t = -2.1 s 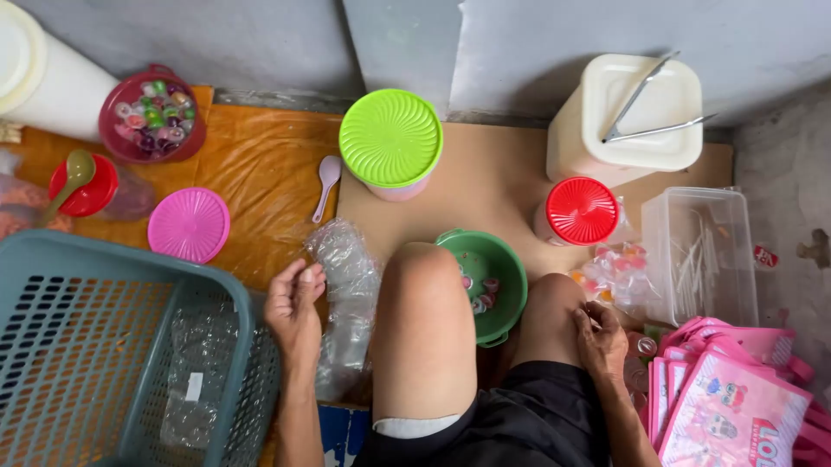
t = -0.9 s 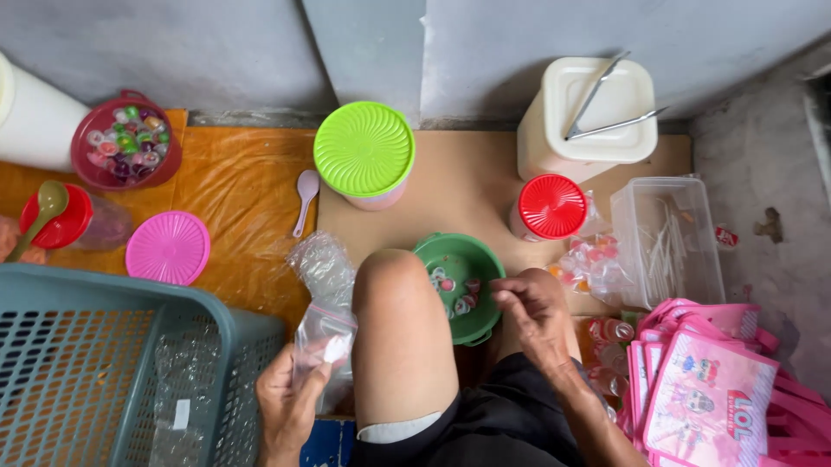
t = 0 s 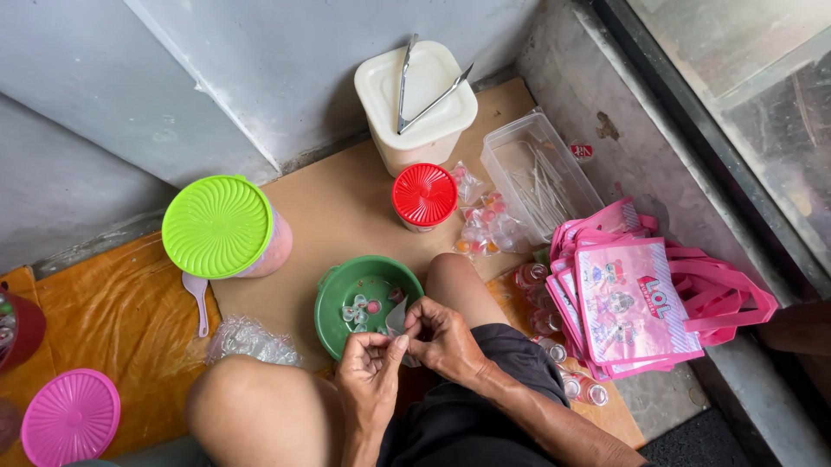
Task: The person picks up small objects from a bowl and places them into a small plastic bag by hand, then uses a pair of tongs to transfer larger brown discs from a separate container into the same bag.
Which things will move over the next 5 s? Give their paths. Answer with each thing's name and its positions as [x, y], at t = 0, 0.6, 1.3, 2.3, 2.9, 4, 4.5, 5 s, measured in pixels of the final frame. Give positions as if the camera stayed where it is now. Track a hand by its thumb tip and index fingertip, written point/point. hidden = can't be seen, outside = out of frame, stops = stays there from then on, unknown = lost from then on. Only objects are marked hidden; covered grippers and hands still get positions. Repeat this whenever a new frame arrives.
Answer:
small clear zip bag: [399, 327] [406, 355] [388, 305] [292, 300] [320, 290] [310, 290] [323, 279] [345, 280]
pink mini jelly cup: [373, 307] [373, 307] hidden [373, 306] [355, 291] hidden hidden hidden
left hand: [401, 341]/[390, 343] [392, 346]/[384, 351] [388, 329]/[402, 329] [290, 281]/[307, 277] [328, 271]/[331, 267] [317, 274]/[318, 269] [338, 277]/[333, 256] [314, 280]/[326, 262]
right hand: [397, 342]/[410, 330] [399, 346]/[407, 338] [403, 313]/[408, 311] [375, 299]/[378, 300] [351, 286]/[356, 289] [344, 302]/[350, 286] [344, 292]/[351, 284] [363, 287]/[367, 284]

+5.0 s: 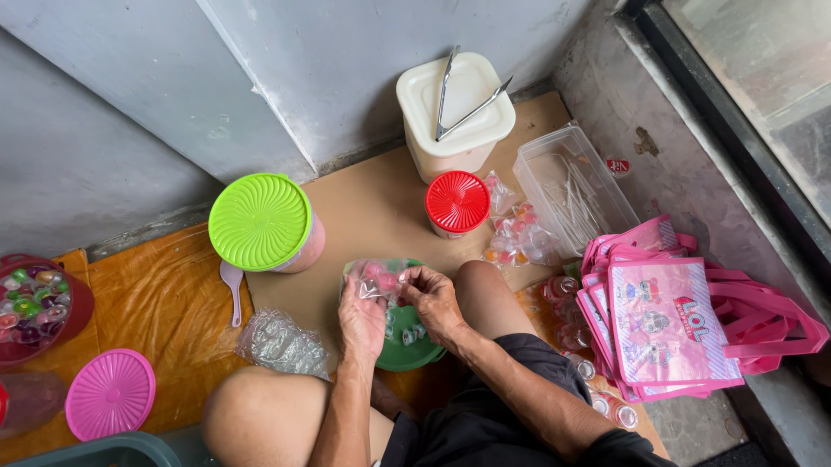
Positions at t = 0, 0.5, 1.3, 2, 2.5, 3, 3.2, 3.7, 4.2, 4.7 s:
small clear zip bag: [378, 279] [372, 289] [341, 294] [342, 293] [354, 291] [344, 292] [343, 293] [345, 292] [366, 288] [390, 275]
clear mini jelly cup: hidden hidden [405, 318] [386, 288] [382, 295] hidden hidden hidden hidden hidden
left hand: [348, 276]/[360, 260] [378, 284]/[370, 268] [357, 286]/[335, 281] [359, 280]/[336, 285] [375, 280]/[347, 283] [361, 285]/[336, 283] [362, 284]/[336, 283] [361, 281]/[339, 283] [385, 277]/[361, 271] [410, 271]/[383, 259]
right hand: [395, 287]/[399, 284] [387, 296]/[379, 305] [411, 332]/[409, 324] [396, 285]/[395, 291] [381, 290]/[385, 288] [413, 312]/[409, 306] [421, 332]/[421, 328] [404, 289]/[403, 287] [398, 290]/[393, 288] [413, 284]/[413, 283]

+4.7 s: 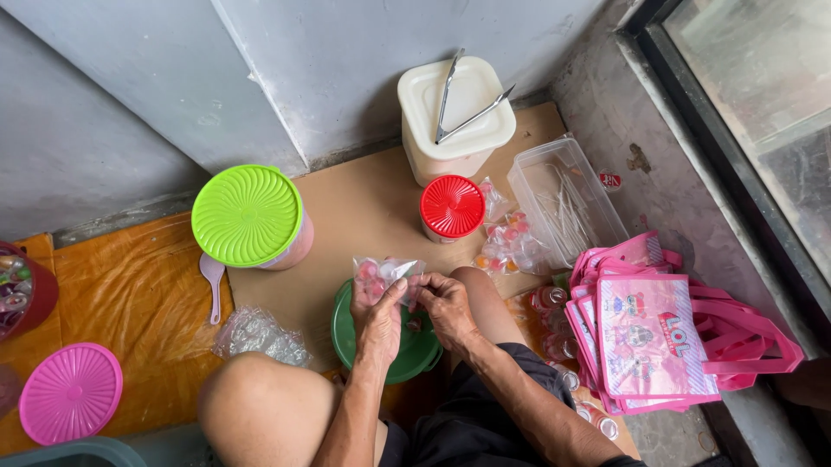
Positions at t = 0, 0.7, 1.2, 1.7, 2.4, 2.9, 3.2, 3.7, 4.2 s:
small clear zip bag: [386, 279] [435, 286] [470, 321] [476, 323] [476, 321] [479, 325] [478, 327] [484, 331] [478, 326]
left hand: [407, 277]/[379, 262] [424, 279]/[413, 265] [466, 300]/[470, 303] [473, 307]/[473, 310] [472, 302]/[468, 294] [480, 310]/[470, 292] [479, 309]/[471, 292] [488, 313]/[479, 290] [476, 302]/[457, 292]
right hand: [407, 289]/[408, 288] [450, 284]/[449, 282] [491, 298]/[500, 287] [491, 301]/[499, 292] [493, 300]/[502, 287] [489, 308]/[500, 295] [487, 308]/[504, 293] [498, 310]/[511, 299] [496, 303]/[514, 299]

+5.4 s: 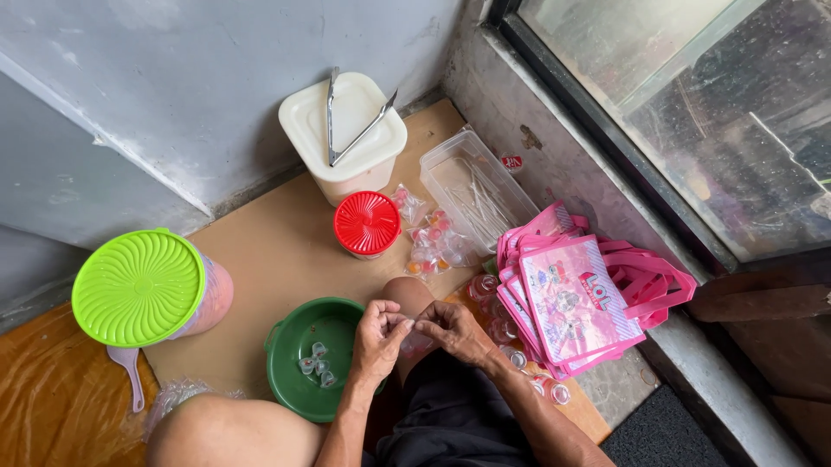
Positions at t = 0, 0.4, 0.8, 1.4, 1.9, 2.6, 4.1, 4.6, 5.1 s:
small clear zip bag: [415, 337] [409, 340] [435, 288] [437, 249] stops
small clear zip bag: hidden hidden hidden hidden hidden hidden outside [314, 407] [319, 383]
left hand: [410, 323]/[398, 308] [400, 319]/[384, 317] [322, 311]/[322, 310] [207, 427]/[194, 410] outside outside outside [323, 421]/[286, 379] [330, 383]/[274, 379]
right hand: [416, 325]/[418, 326] [417, 326]/[427, 335] [459, 272]/[461, 286] [404, 303]/[407, 294] [397, 302]/[410, 292] [397, 304]/[409, 295] [265, 446]/[249, 425] [333, 403]/[345, 374] [337, 389]/[352, 375]

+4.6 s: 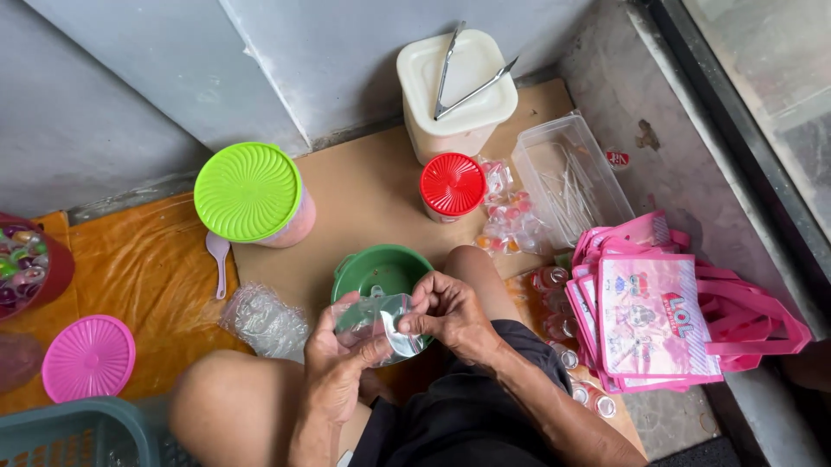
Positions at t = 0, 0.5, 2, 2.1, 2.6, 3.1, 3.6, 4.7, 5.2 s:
small clear zip bag: [380, 327] [388, 309] [402, 285] [399, 286] [316, 286] [301, 282] [309, 277] [311, 269] [314, 270]
clear mini jelly cup: hidden hidden hidden hidden hidden [374, 294] [372, 288] [333, 272] hidden
left hand: [385, 342]/[357, 297] [400, 309]/[354, 290] [402, 311]/[372, 314] [392, 314]/[377, 311] [298, 269]/[307, 267] [291, 263]/[302, 267] [297, 257]/[308, 263] [312, 257]/[326, 257] [307, 260]/[323, 255]
right hand: [400, 327]/[415, 305] [400, 320]/[416, 312] [415, 287]/[420, 289] [415, 291]/[412, 290] [396, 265]/[401, 260] [372, 313]/[360, 303] [379, 276]/[376, 283] [362, 279]/[356, 274] [392, 331]/[394, 332]

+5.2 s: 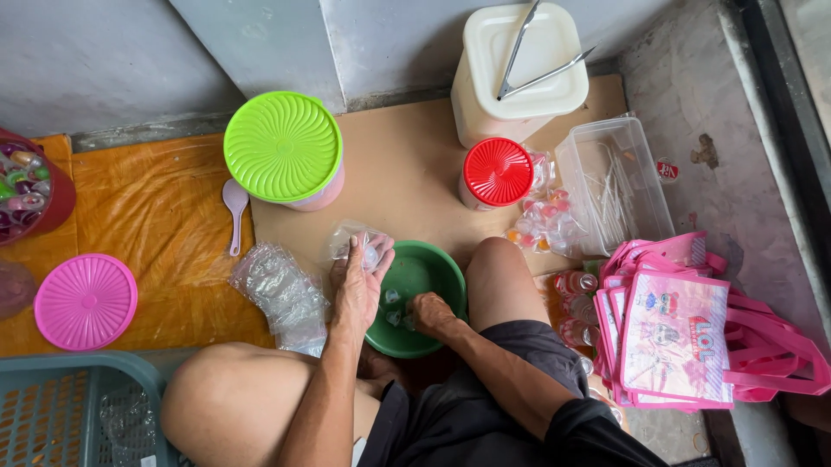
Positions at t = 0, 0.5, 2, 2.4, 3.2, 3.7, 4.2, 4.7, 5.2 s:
small clear zip bag: [357, 246] [376, 251] [382, 253] [372, 253] [357, 256] [374, 254] stops
clear mini jelly cup: [409, 319] [405, 251] hidden hidden hidden hidden hidden hidden hidden
clear mini jelly cup: hidden hidden hidden hidden [398, 309] [402, 265] [393, 256] hidden hidden
left hand: [354, 235]/[366, 231] [392, 243]/[389, 236] [397, 250]/[375, 229] [383, 248]/[365, 234] [375, 245]/[350, 240] [395, 249]/[365, 233] [380, 243]/[365, 234] [368, 240]/[367, 225] [377, 247]/[372, 244]
right hand: [409, 314]/[410, 315] [417, 247]/[414, 253] [413, 270]/[398, 281] [403, 274]/[386, 262] [407, 312]/[402, 306] [404, 267]/[408, 259] [391, 251]/[408, 238] [392, 253]/[390, 253] [401, 263]/[388, 267]

